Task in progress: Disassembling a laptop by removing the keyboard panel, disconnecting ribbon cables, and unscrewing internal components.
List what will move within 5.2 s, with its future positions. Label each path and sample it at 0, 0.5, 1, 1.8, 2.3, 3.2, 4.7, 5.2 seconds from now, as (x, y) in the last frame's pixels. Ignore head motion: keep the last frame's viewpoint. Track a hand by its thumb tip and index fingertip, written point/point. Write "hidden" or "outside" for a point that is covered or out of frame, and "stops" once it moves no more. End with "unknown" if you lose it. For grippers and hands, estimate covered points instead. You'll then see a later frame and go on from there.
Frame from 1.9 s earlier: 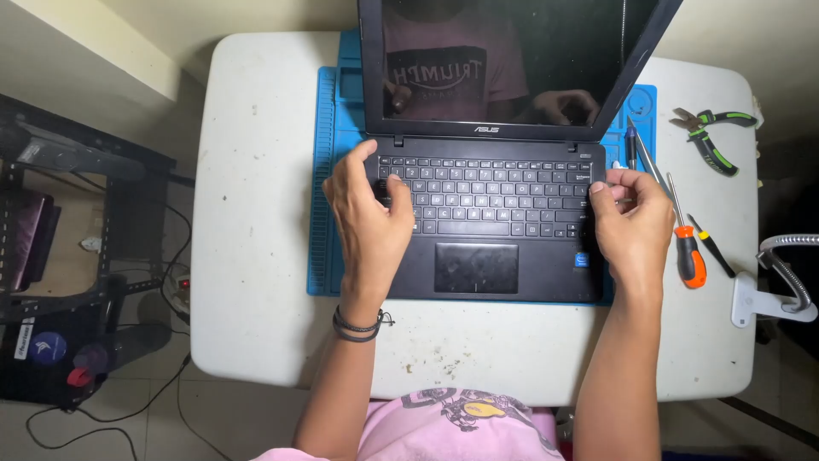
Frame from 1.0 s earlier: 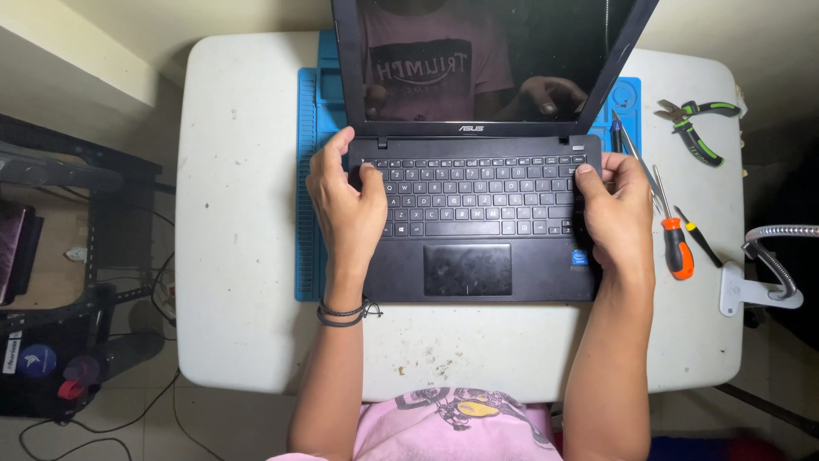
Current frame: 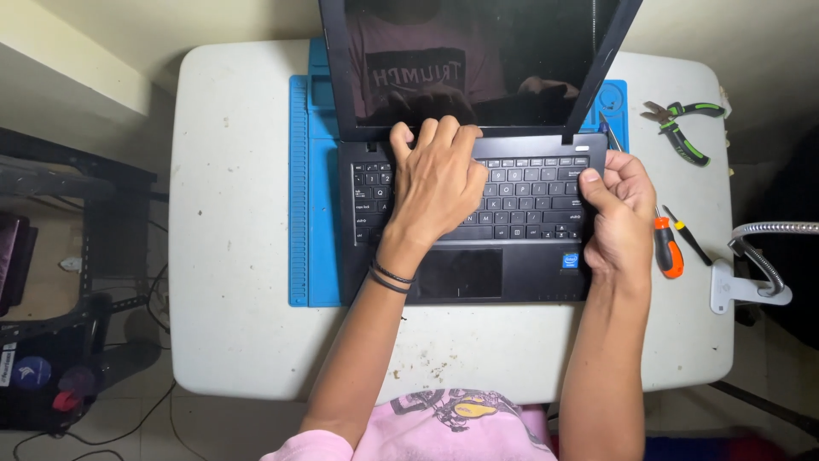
black laptop keyboard panel: (468, 218) (471, 219) (502, 265) (493, 324) (496, 335) (495, 333) (509, 341) (508, 342)
left hand: (472, 164)/(478, 140) (355, 165)/(323, 125) (342, 260)/(345, 242) (328, 369)/(333, 348) (372, 377)/(343, 360) (385, 383)/(347, 368) (342, 366)/(352, 368) (339, 380)/(350, 370)
right hand: (583, 169)/(591, 160) (598, 170)/(601, 160) (696, 259)/(679, 249) (725, 349)/(696, 339) (705, 336)/(689, 342) (468, 264)/(482, 269) (442, 263)/(455, 276) (451, 268)/(451, 271)

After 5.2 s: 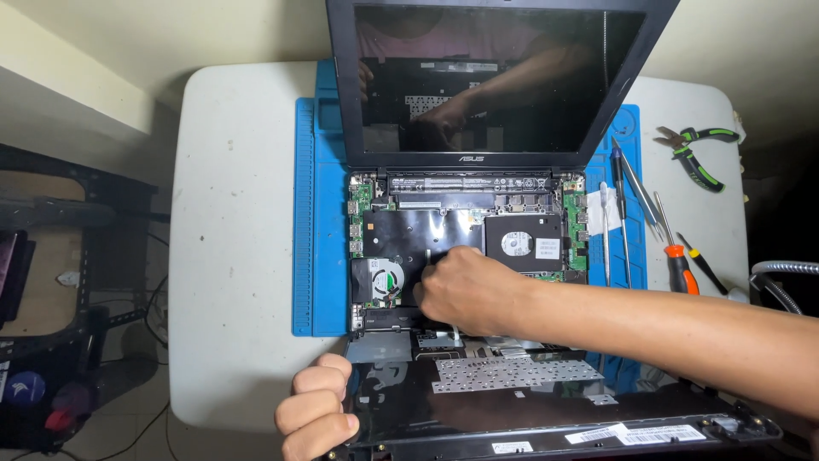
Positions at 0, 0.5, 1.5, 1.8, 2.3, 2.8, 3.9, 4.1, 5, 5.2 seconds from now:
black laptop keyboard panel: (525, 393) (525, 379) (480, 378) (480, 384) (483, 386) (481, 390) (477, 393) (478, 393) stops
left hand: (345, 435)/(356, 421) (359, 431)/(365, 424) (415, 279)/(421, 268) (436, 287)/(458, 286) (447, 319)/(469, 310) (459, 319)/(461, 318) (455, 305)/(454, 305) (475, 398)/(473, 348) outside/(467, 427) outside/(470, 440)
right hand: (458, 295)/(457, 298) (453, 292)/(455, 280) (568, 460)/(528, 427) (565, 459)/(529, 421) outside/(530, 415) outside/(536, 416) outside/(543, 417) outside/(554, 415) (540, 337)/(532, 342) (518, 320)/(513, 321)

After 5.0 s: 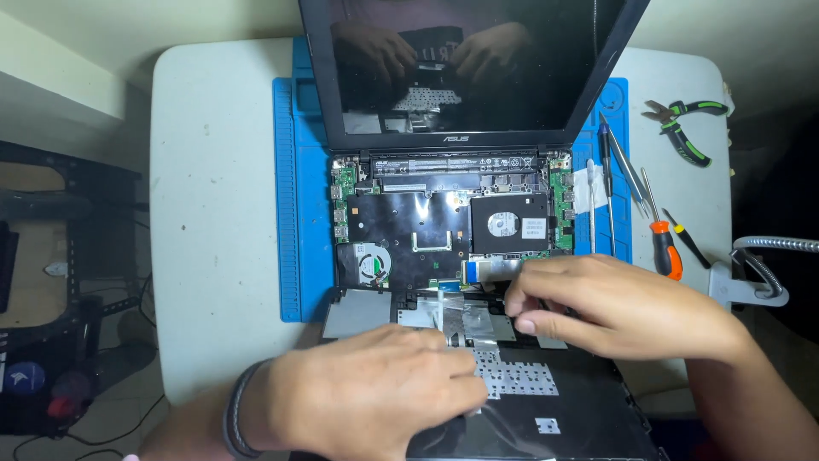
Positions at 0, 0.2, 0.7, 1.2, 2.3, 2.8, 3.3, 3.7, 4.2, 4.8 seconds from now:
left hand: outside/(451, 412) (451, 459)/(454, 424) (411, 295)/(400, 306) (413, 305)/(398, 314) (419, 282)/(416, 285) (420, 285)/(417, 284) (420, 283)/(417, 285) (417, 282)/(417, 287) (419, 291)/(418, 289) (376, 299)/(383, 301)
right hand: (521, 323)/(515, 327) (502, 307)/(497, 307) (468, 286)/(463, 283) (466, 291)/(455, 282) (464, 293)/(459, 277) (459, 287)/(456, 281) (467, 283)/(468, 276) (466, 284)/(462, 281) (464, 308)/(472, 311) (527, 303)/(518, 284)

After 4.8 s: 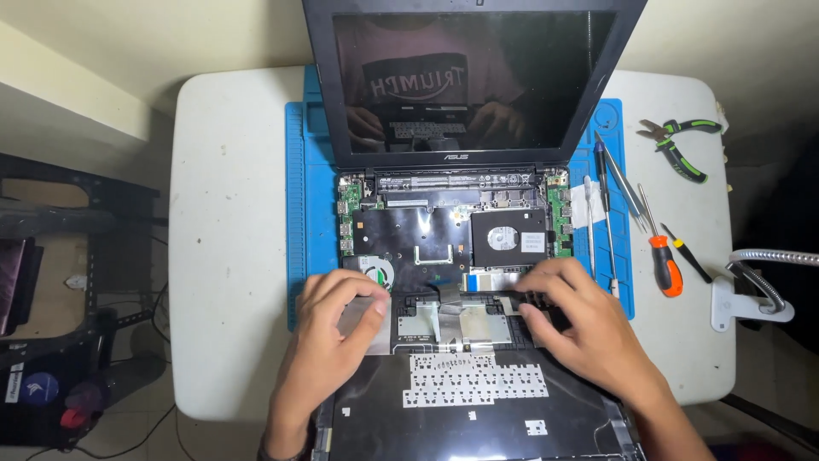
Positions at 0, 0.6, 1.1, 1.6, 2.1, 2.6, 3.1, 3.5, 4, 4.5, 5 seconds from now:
black laptop keyboard panel: (466, 382) (471, 371) (363, 278) (255, 267) (261, 276) (261, 273) (272, 273) stops
long black screwdriver with blue cap: (608, 220) (608, 220) (608, 220) (608, 220) (608, 220) (608, 220) (608, 220) (608, 220) (608, 220) (624, 220) (589, 219)
small silver magnet: (614, 287) hidden hidden hidden hidden hidden hidden hidden hidden hidden (538, 292)
left hand: (379, 303)/(386, 305) (338, 339)/(338, 301) (242, 344)/(227, 328) (214, 359)/(168, 350) (293, 299)/(251, 266) (292, 290)/(248, 261) (316, 287)/(270, 259) (400, 280)/(374, 244) (434, 270)/(411, 227) (429, 276)/(412, 235) (510, 305)/(506, 266)
right hand: (526, 309)/(518, 291) (607, 333)/(596, 303) (443, 199)/(437, 130) (281, 127)/(246, 116) (256, 154)/(221, 144) (258, 157)/(218, 155) (360, 242)/(334, 234) (585, 272)/(566, 264) (614, 252)/(624, 241) (630, 252)/(627, 242) (565, 252)/(561, 241)

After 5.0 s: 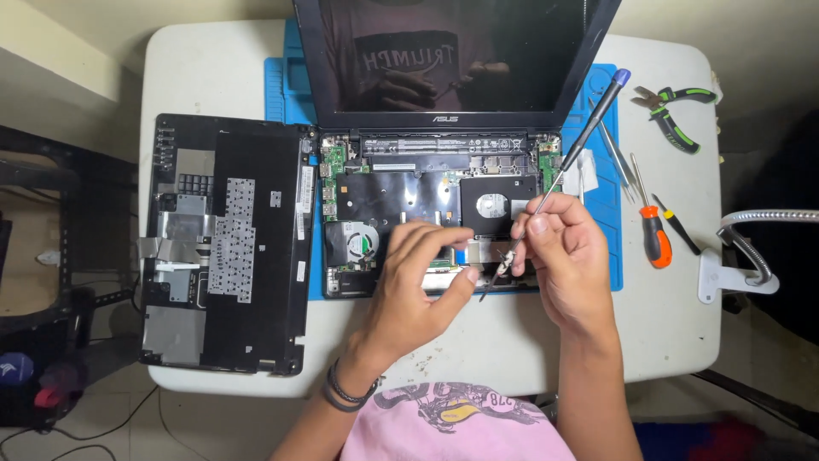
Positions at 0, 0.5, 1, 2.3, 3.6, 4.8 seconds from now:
long black screwdriver with blue cap: (558, 179) (523, 185) (534, 182) (541, 173) (456, 121) (466, 106)
small silver magnet: (505, 262) (473, 273) hidden hidden hidden hidden
left hand: (476, 275)/(473, 235) (473, 282)/(469, 270) (430, 255)/(434, 249) (407, 215)/(402, 182) (501, 111)/(484, 81) (483, 102)/(484, 60)
right hand: (535, 221)/(533, 210) (494, 234)/(492, 224) (525, 184)/(509, 173) (546, 164)/(552, 166) (456, 121)/(449, 142) (460, 112)/(456, 120)

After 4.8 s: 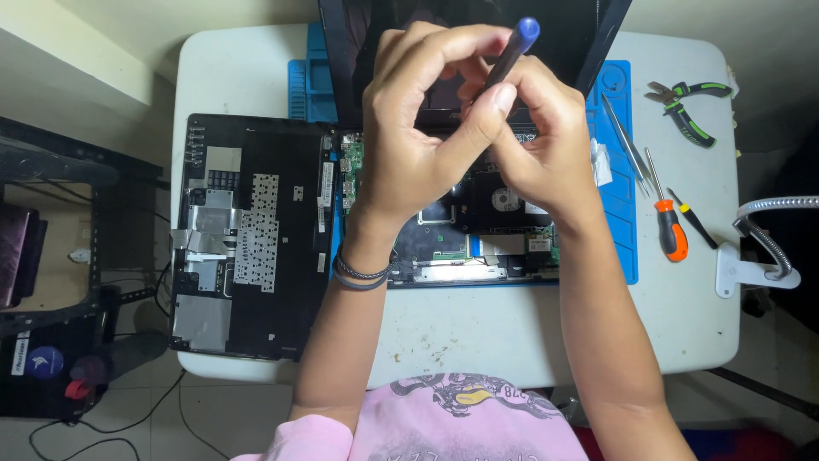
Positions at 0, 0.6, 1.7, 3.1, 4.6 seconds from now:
long black screwdriver with blue cap: (486, 92) (571, 107) (595, 140) (523, 199) (501, 191)
left hand: (503, 86)/(504, 45) (419, 152)/(426, 126) (476, 197)/(479, 184) (425, 203)/(424, 195) (423, 187)/(388, 158)
right hand: (480, 99)/(475, 107) (565, 95)/(560, 84) (609, 122)/(592, 115) (540, 191)/(560, 197) (522, 161)/(485, 153)

